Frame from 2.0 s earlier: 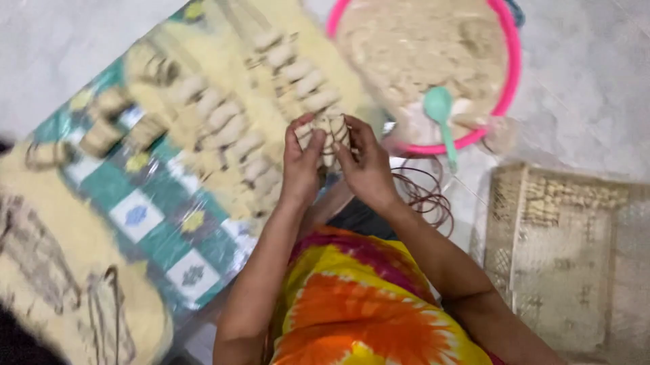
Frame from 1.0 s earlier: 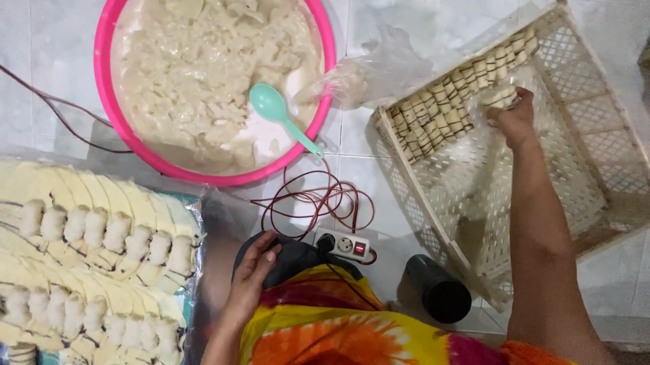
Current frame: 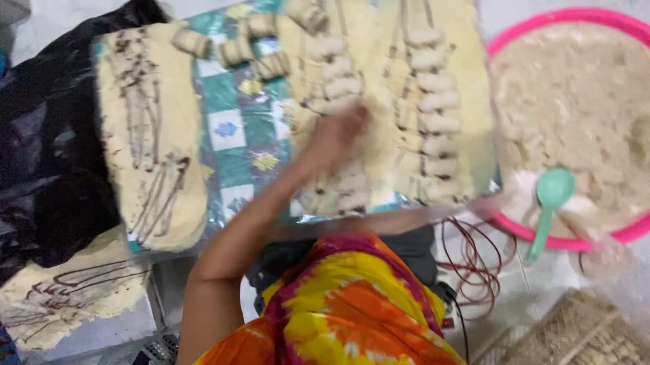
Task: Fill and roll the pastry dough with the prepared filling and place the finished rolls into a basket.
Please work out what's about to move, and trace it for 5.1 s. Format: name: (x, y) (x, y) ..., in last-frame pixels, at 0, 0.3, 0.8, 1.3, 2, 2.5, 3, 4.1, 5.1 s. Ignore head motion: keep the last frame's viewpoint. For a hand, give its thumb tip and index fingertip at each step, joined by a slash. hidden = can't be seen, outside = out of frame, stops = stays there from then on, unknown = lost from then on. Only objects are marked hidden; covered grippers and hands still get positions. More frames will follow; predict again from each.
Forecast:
striped pastry roll: (192, 42) (192, 42) (192, 42) (189, 36) (185, 27) (355, 139) (347, 149) (509, 112) hidden
striped pastry roll: (236, 51) (187, 27) outside (227, 56) (253, 101) (392, 136) (363, 155) (515, 110) hidden
striped pastry roll: (271, 66) (271, 66) (255, 66) (269, 96) (281, 142) (397, 148) (370, 157) (513, 113) hidden
left hand: (355, 137)/(363, 123) (230, 72)/(229, 20) outside (192, 47)/(204, 29) (183, 39)/(188, 17) (363, 137)/(361, 109) (367, 156)/(353, 129) (268, 232)/(263, 216) (249, 28)/outside

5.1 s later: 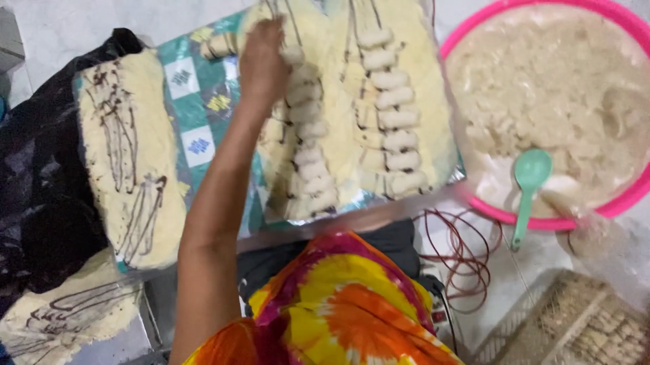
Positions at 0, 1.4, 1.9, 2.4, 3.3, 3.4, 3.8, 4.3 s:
striped pastry roll: (220, 46) (364, 94) (348, 159) (547, 101) hidden hidden hidden hidden
striped pastry roll: hidden (393, 98) (352, 153) (551, 99) hidden hidden hidden hidden
filled pastry roll with chocolate stripes: (258, 53) (258, 53) (258, 53) (258, 53) (258, 53) (258, 53) (258, 53) (236, 45)
left hand: (277, 60)/(281, 17) (345, 74)/(373, 63) (298, 203)/(273, 178) (234, 266)/(240, 254) (359, 218)/(361, 206) (339, 203)/(345, 188) (239, 84)/(241, 79) (245, 68)/(238, 76)
right hand: (603, 240)/(606, 228) (379, 109)/(406, 88) (353, 162)/(346, 153) (535, 107)/(561, 100) unknown

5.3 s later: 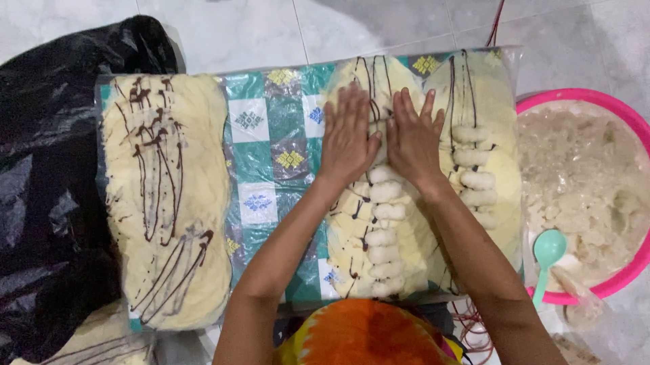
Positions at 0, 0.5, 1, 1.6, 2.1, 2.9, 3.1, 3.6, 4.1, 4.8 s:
filled pastry roll with chocolate stripes: (377, 120) (373, 108) (375, 108) (376, 99) (376, 89) (378, 52) (381, 49) (288, 147) (276, 140) (276, 140)
left hand: (376, 131)/(369, 94) (378, 127)/(348, 90) (342, 112)/(333, 131) (371, 122)/(372, 111) (374, 116)/(378, 103) (373, 56)/(366, 16) (381, 64)/(388, 19) (287, 169)/(286, 141) (324, 276)/(317, 249) (368, 162)/(362, 167)
right hand: (387, 124)/(391, 98) (388, 125)/(399, 92) (414, 108)/(427, 122) (379, 115)/(381, 112) (382, 70)/(380, 63) (381, 57)/(385, 36) (387, 39)/(386, 26) (489, 188)/(484, 173) (554, 252)/(503, 244) (402, 160)/(403, 155)

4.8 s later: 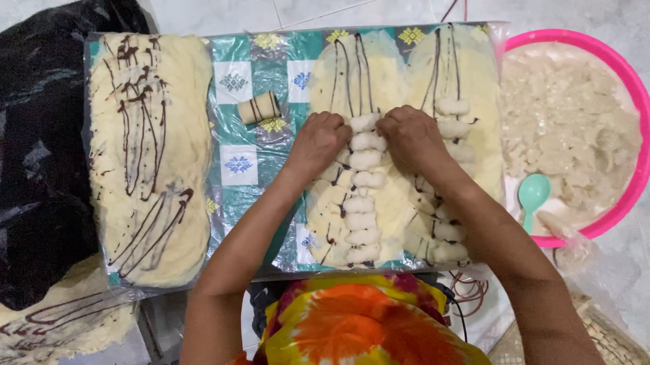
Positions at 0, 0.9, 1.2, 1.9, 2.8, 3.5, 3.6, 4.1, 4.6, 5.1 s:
filled pastry roll with chocolate stripes: (365, 122) (363, 100) (362, 100) (360, 92) (359, 86) (358, 62) (356, 53) (339, 30) (353, 25) (264, 70)
left hand: (348, 133)/(341, 137) (357, 118)/(352, 81) (324, 101)/(313, 105) (365, 117)/(361, 110) (353, 99)/(351, 94) (347, 71)/(348, 28) (349, 54)/(338, 19) (324, 28)/outside (362, 40)/(355, 16) (331, 128)/(326, 123)
right hand: (382, 133)/(384, 129) (367, 113)/(373, 87) (399, 98)/(399, 86) (363, 103)/(367, 100) (356, 39)/(356, 33) (363, 59)/(364, 42) (363, 54)/(366, 35) (394, 84)/(388, 88) (397, 155)/(394, 152) (399, 153)/(397, 150)

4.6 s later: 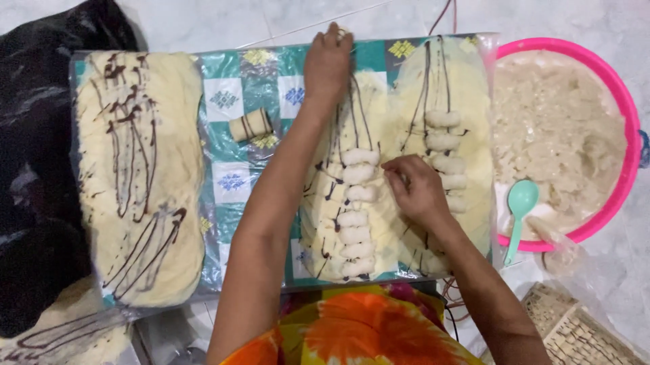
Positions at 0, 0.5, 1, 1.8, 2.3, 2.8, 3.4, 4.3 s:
filled pastry roll with chocolate stripes: (343, 36) (254, 83) stops
filled pastry roll with chocolate stripes: (360, 157) (360, 157) (358, 148) (358, 123) (356, 125) (365, 122) (352, 105) (349, 102)
left hand: (353, 53)/(346, 29) (323, 142)/(318, 138) (347, 159)/(339, 163) (367, 146)/(358, 115) (350, 138)/(335, 109) (352, 127)/(345, 132) (358, 126)/(361, 118) (346, 115)/(342, 95)
right hand: (390, 171)/(386, 167) (391, 166)/(389, 163) (377, 157)/(378, 149) (365, 112)/(368, 107) (372, 139)/(375, 115) (386, 120)/(396, 123) (370, 107)/(370, 105) (354, 114)/(356, 96)

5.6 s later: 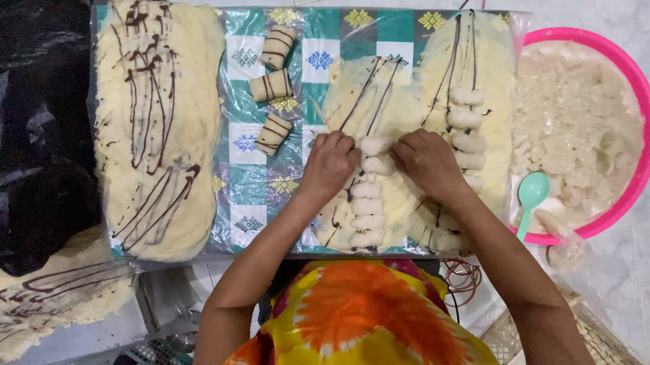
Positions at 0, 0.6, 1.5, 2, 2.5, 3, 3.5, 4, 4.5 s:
filled pastry roll with chocolate stripes: (374, 146) (384, 126) (388, 115) (387, 111) (376, 98) (376, 87) (375, 92) (376, 78) (377, 43)
left hand: (358, 153)/(354, 158) (386, 142)/(381, 108) (375, 122)/(373, 124) (378, 110)/(374, 106) (371, 123)/(376, 100) (384, 117)/(388, 108) (371, 126)/(374, 110) (368, 90)/(369, 47) (369, 45)/(380, 16)
right hand: (395, 154)/(397, 148) (391, 118)/(393, 103) (405, 120)/(415, 126) (407, 120)/(412, 125) (378, 124)/(380, 120) (392, 66)/(394, 53) (384, 84)/(386, 76) (385, 70)/(387, 63) (419, 101)/(413, 97)

